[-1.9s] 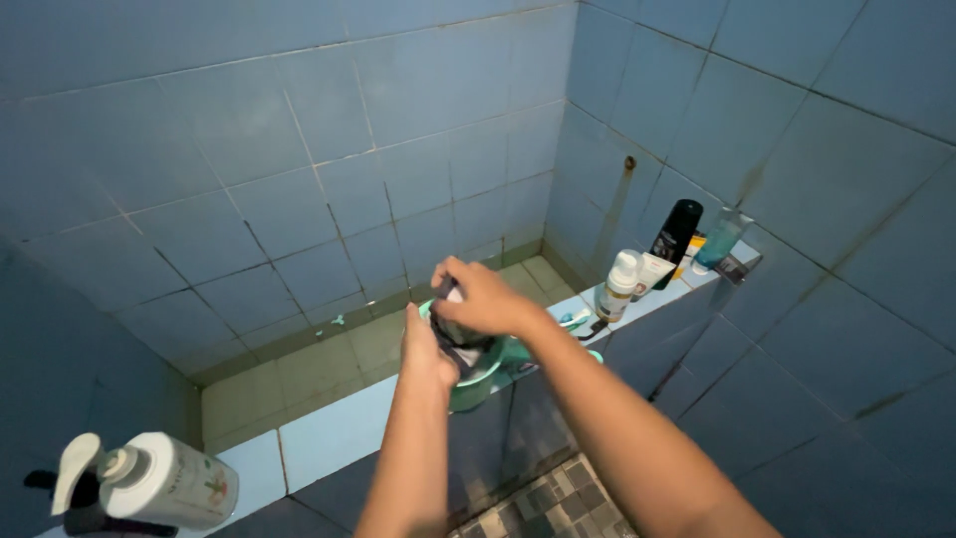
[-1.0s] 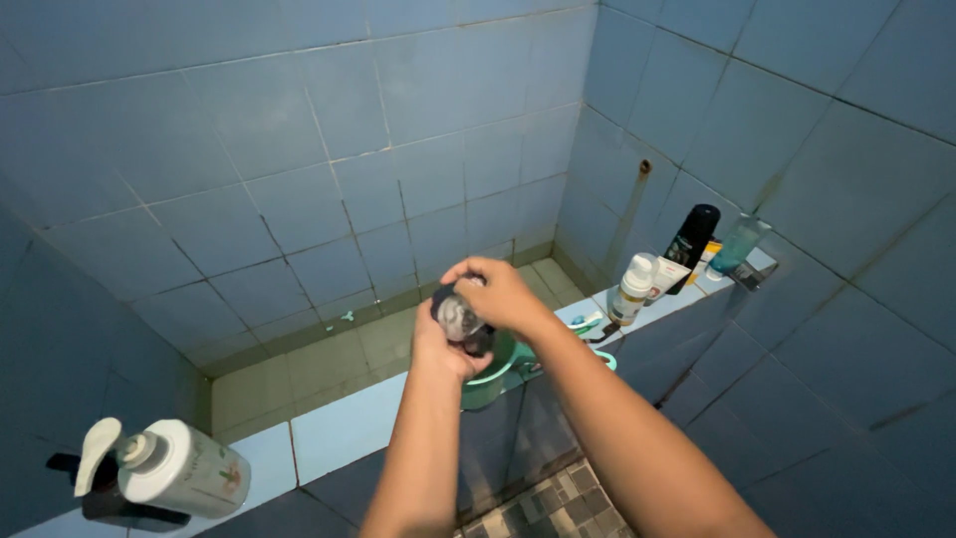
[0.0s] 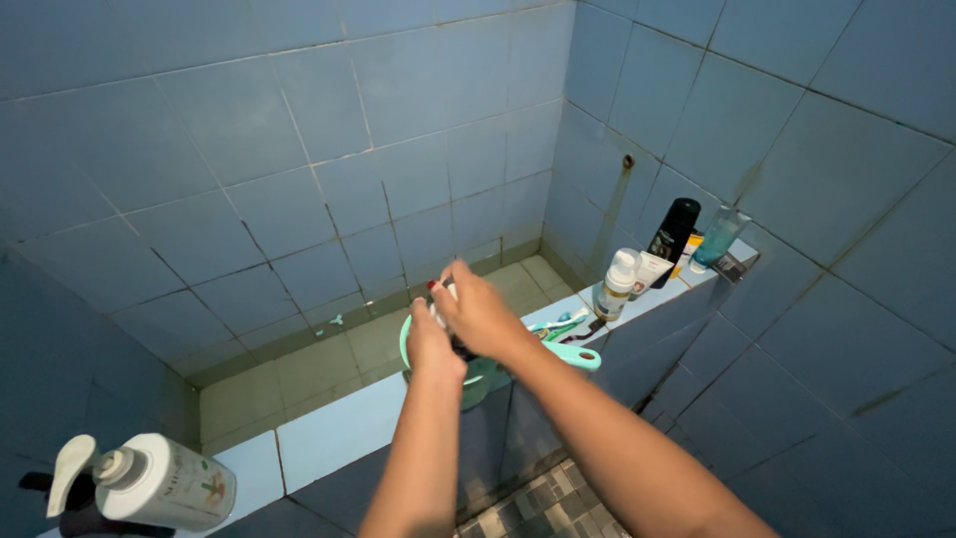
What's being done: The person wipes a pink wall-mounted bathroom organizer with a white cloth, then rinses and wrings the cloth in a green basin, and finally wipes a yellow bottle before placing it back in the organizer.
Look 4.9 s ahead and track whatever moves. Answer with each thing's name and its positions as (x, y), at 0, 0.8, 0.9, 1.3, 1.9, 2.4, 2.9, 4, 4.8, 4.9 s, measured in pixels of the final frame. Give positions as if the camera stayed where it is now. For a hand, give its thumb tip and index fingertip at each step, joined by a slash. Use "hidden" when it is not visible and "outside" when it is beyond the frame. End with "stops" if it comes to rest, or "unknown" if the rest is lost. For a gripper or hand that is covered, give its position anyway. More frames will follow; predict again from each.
white cloth with gray pattern and dark trim: (447, 321) (442, 341) (448, 336) (452, 308) (436, 306) (441, 319) (446, 332) (449, 312) (474, 276) (469, 278)
left hand: (425, 296)/(442, 301) (438, 305)/(457, 311) (435, 312)/(451, 311) (426, 286)/(444, 292) (427, 300)/(442, 304) (434, 304)/(451, 321) (415, 300)/(433, 306) (417, 272)/(437, 291) (494, 290)/(482, 277) (498, 296)/(487, 269)
right hand: (435, 293)/(443, 286) (447, 353)/(438, 336) (449, 350)/(438, 331) (424, 308)/(432, 289) (432, 296)/(440, 302) (446, 357)/(439, 344) (451, 323)/(426, 309) (426, 273)/(444, 273) (447, 249)/(442, 200) (441, 248)/(440, 200)

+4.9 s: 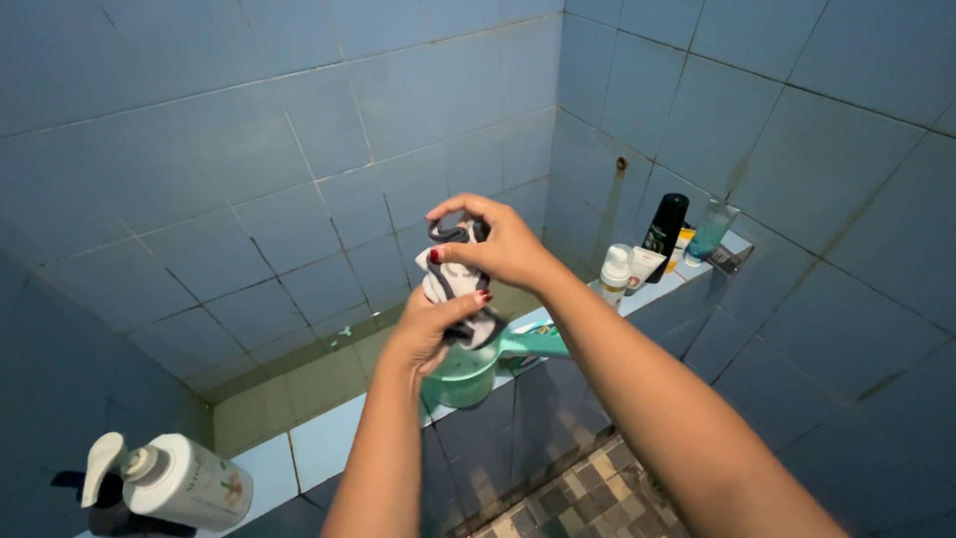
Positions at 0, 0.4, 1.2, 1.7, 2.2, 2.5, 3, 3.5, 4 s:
white cloth with gray pattern and dark trim: (459, 282) (480, 308) (469, 311) (486, 305) (506, 299) (518, 295) (721, 432) outside outside
left hand: (488, 298)/(477, 274) (493, 316)/(515, 313) (495, 322)/(495, 339) (470, 336)/(467, 337) (477, 333)/(475, 337) (546, 326)/(521, 313) (705, 436)/(694, 382) (844, 469)/(839, 451) (784, 418)/(782, 414)
right hand: (430, 254)/(428, 209) (464, 282)/(433, 248) (417, 248)/(433, 286) (422, 258)/(430, 281) (430, 252)/(438, 278) (489, 241)/(497, 239) (774, 405)/(805, 359) outside outside

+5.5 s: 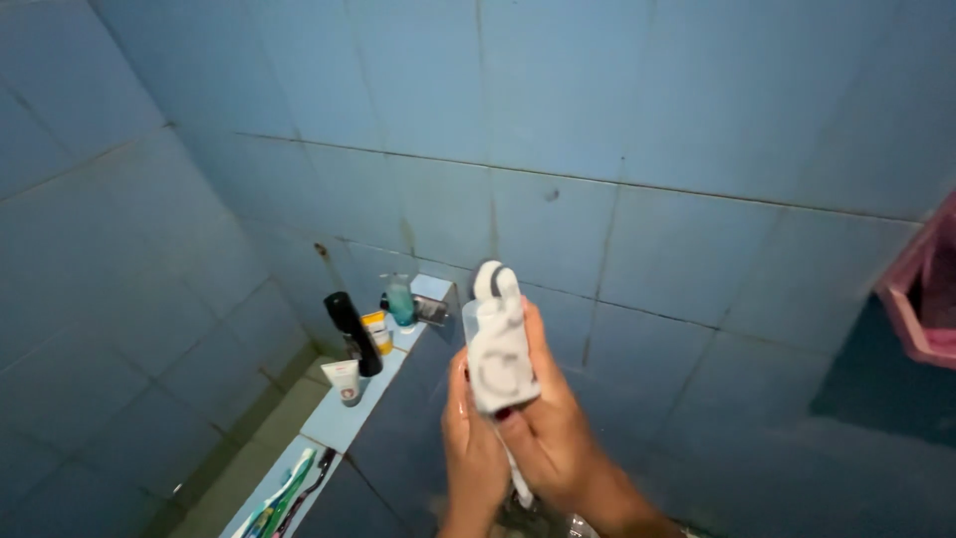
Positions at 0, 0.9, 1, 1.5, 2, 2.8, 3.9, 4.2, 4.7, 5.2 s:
white cloth with gray pattern and dark trim: (502, 353) (575, 367) (573, 353) (576, 385) (583, 360) (617, 346) (585, 387) (600, 355) (569, 446) (600, 369)
yellow foam pump bottle: (472, 344) (534, 375) (531, 375) (543, 347) (543, 378) (574, 395) (549, 377) (568, 412) (539, 378) (560, 397)
left hand: (474, 374)/(490, 343) (543, 392)/(558, 394) (546, 382)/(547, 372) (526, 358)/(527, 338) (515, 370)/(517, 355) (556, 393)/(548, 355) (553, 395)/(538, 348) (549, 404)/(541, 356) (518, 390)/(512, 344) (532, 401)/(530, 361)
right hand: (499, 409)/(530, 312) (577, 400)/(545, 365) (579, 379)/(549, 334) (568, 432)/(542, 421) (580, 384)/(557, 342) (618, 376)/(594, 343) (576, 416)/(553, 404) (607, 381)/(575, 345) (567, 481)/(555, 415) (604, 395)/(573, 361)

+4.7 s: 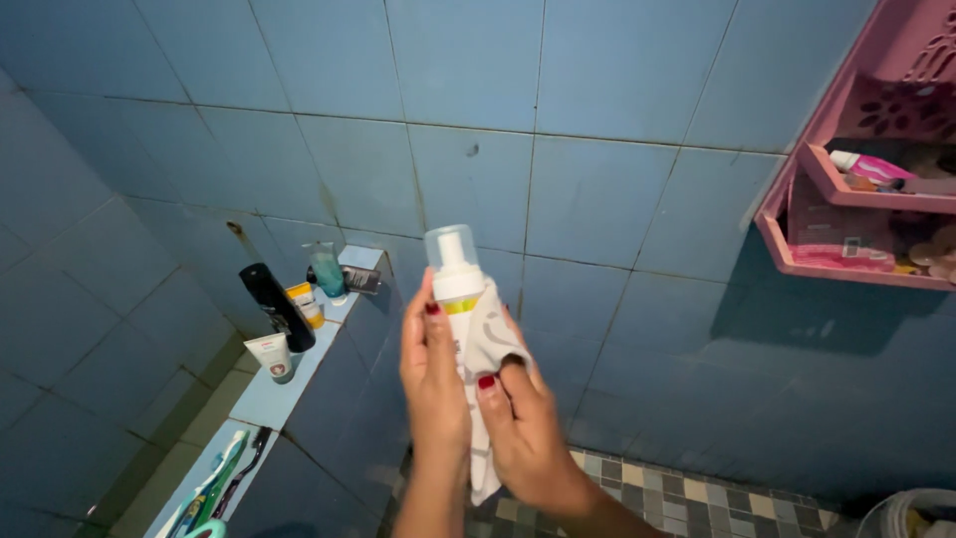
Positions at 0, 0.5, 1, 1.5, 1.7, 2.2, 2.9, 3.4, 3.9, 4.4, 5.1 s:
white cloth with gray pattern and dark trim: (488, 356) (514, 289) (498, 384) (566, 325) (494, 347) (547, 290) (542, 312) (573, 400) (642, 408) (664, 405) (734, 352)
yellow foam pump bottle: (460, 306) (481, 321) (425, 305) (446, 307) (463, 292) (521, 362) (498, 320) (535, 337) (606, 370) (677, 325) (848, 232)
left hand: (439, 316)/(431, 277) (454, 325)/(450, 292) (441, 317)/(399, 290) (409, 308)/(413, 270) (437, 314)/(454, 292) (484, 327)/(520, 316) (496, 316)/(497, 315) (536, 323)/(553, 290) (560, 309)/(638, 342) (631, 317)/(698, 365) (762, 300)/(753, 274)
right hand: (487, 383)/(475, 334) (519, 311)/(490, 287) (488, 362)/(466, 358) (554, 368)/(553, 333) (488, 398)/(469, 395) (559, 294)/(528, 283) (546, 323)/(537, 281) (590, 331)/(617, 339) (620, 363)/(622, 343) (697, 323)/(693, 262) (865, 238)/(877, 163)

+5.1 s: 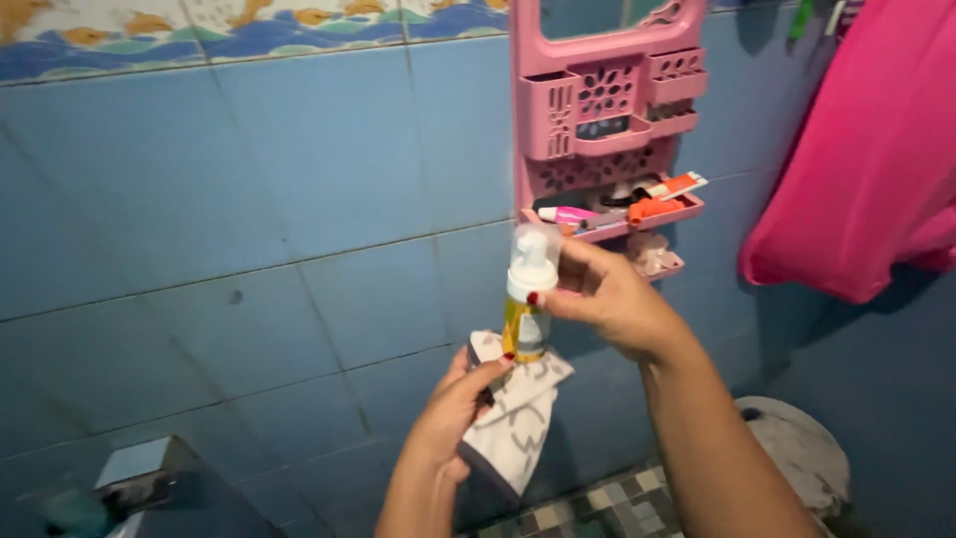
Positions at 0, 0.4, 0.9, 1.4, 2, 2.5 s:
white cloth with gray pattern and dark trim: (511, 412) (556, 368) (574, 336) (545, 348) (526, 364) (525, 376)
yellow foam pump bottle: (529, 296) (577, 249) (658, 112) (641, 60) (615, 83) (608, 87)
left hand: (509, 362)/(502, 337) (561, 330)/(535, 301) (575, 321)/(552, 285) (543, 330)/(512, 303) (523, 345)/(502, 320) (520, 359)/(503, 329)
right hand: (537, 299)/(526, 240) (572, 283)/(573, 212) (654, 144)/(664, 93) (640, 92)/(648, 42) (613, 113)/(618, 80) (612, 121)/(614, 87)

